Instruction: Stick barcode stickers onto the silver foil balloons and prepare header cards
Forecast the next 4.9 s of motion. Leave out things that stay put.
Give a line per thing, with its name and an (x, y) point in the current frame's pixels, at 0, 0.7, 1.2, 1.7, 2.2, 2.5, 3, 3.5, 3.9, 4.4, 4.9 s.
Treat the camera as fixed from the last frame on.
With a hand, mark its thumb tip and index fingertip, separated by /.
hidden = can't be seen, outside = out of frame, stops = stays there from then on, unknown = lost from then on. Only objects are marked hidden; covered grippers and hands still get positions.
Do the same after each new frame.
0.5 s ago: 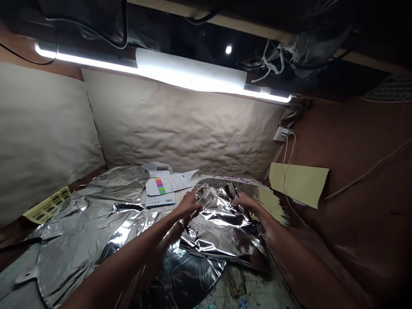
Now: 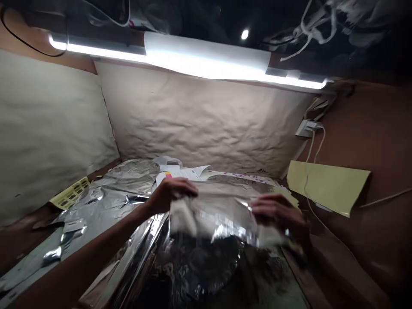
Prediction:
folded silver foil balloon: (222, 219) (211, 240) (209, 240) (210, 257) (206, 235) (204, 233) (206, 229) (207, 226) (205, 227) (210, 256) (211, 276)
left hand: (192, 199)/(194, 197) (183, 251)/(182, 260) (183, 249)/(195, 241) outside/(190, 274) (187, 235)/(172, 242) (187, 228)/(178, 233) (182, 224)/(178, 224) (201, 232)/(202, 210) (204, 235)/(203, 213) (198, 270)/(199, 253) outside/(204, 290)
right hand: (256, 216)/(251, 212) (239, 263)/(230, 256) (237, 255)/(230, 236) outside/(226, 303) (230, 221)/(224, 226) (229, 228)/(228, 222) (231, 218)/(238, 228) (229, 215)/(234, 225) (225, 218)/(226, 206) (220, 243)/(210, 228) outside/(219, 302)

